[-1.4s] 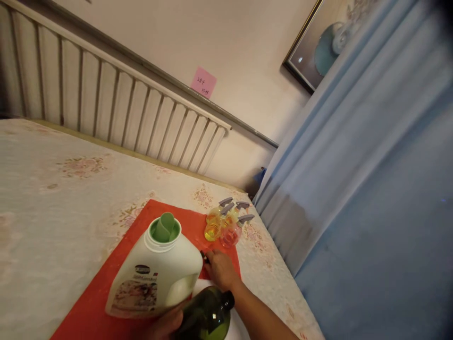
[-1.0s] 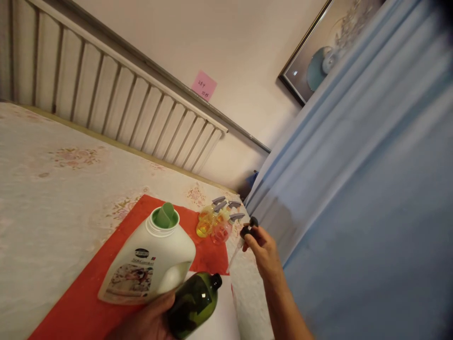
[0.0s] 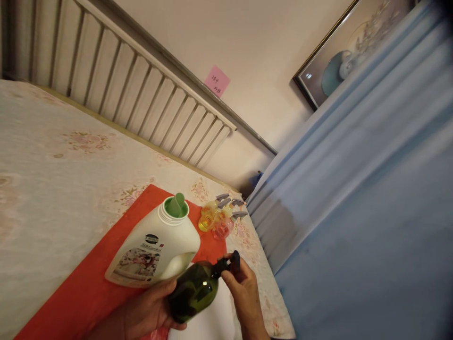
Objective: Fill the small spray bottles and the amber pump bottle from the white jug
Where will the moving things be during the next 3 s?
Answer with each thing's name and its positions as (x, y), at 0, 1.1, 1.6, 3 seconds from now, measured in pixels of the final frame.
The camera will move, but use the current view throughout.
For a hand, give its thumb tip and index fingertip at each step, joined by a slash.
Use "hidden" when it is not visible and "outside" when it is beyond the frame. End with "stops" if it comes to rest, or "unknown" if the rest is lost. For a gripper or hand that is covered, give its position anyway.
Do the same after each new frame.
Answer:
right hand: (222, 271)/(222, 259) (214, 277)/(220, 257) (211, 278)/(220, 261) (216, 273)/(218, 253)

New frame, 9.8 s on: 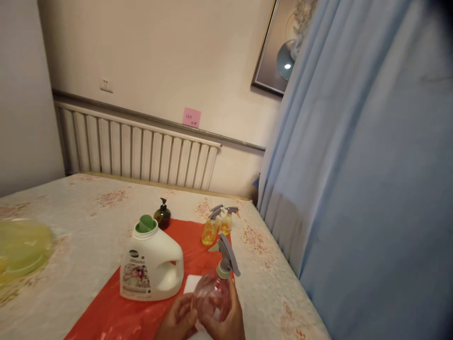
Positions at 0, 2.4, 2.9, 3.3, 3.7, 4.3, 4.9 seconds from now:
pink spray bottle: (212, 298) hidden hidden hidden (197, 336) (198, 339) outside
grey spray head with mint trigger: (226, 255) (199, 290) (204, 298) (204, 299) (208, 274) (208, 281) (214, 287)

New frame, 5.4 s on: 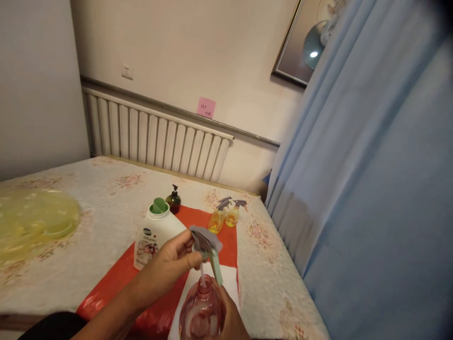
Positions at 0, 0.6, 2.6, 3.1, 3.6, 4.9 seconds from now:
pink spray bottle: (201, 312) (200, 313) (190, 209) (183, 207) stops
grey spray head with mint trigger: (206, 242) (196, 238) (80, 285) stops
left hand: (209, 254)/(213, 247) (199, 251)/(203, 243) (84, 278)/(101, 271) unknown
right hand: outside/(203, 282) outside/(200, 285) (190, 223)/(189, 198) (186, 222)/(181, 195) (187, 222)/(181, 195) (190, 218)/(180, 194)

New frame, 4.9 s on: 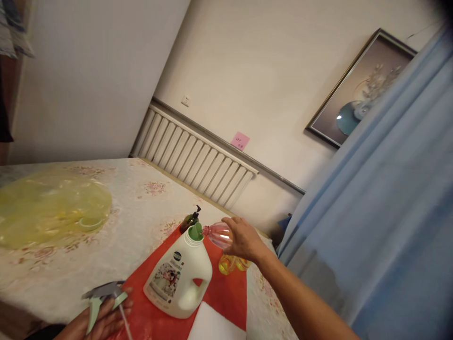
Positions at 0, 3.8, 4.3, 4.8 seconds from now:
pink spray bottle: (220, 235) (215, 227) (218, 236) (222, 279)
grey spray head with mint trigger: (105, 293) (106, 294) (102, 296) (127, 295)
left hand: (115, 290)/(125, 282) (118, 297)/(124, 292) (114, 302)/(122, 294) (152, 300)/(148, 293)
right hand: (225, 253)/(220, 223) (229, 231)/(215, 215) (223, 253)/(218, 224) (217, 303)/(225, 257)

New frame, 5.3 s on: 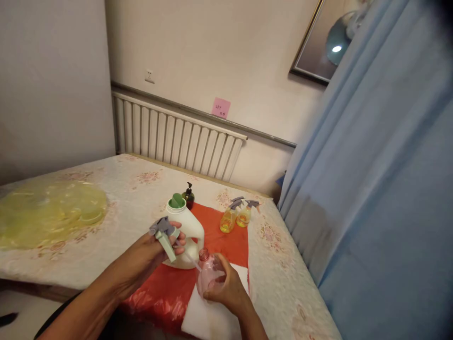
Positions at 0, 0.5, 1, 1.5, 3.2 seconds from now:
pink spray bottle: (210, 275) (209, 284) (206, 286) (204, 296) (202, 295)
grey spray head with mint trigger: (163, 230) (186, 232) (189, 250) (190, 259) (193, 253)
left hand: (180, 234)/(180, 226) (206, 238)/(199, 230) (203, 258)/(202, 253) (201, 272)/(208, 254) (204, 263)/(205, 250)
right hand: (204, 294)/(212, 254) (205, 309)/(211, 261) (197, 315)/(207, 264) (195, 330)/(204, 267) (192, 328)/(204, 266)

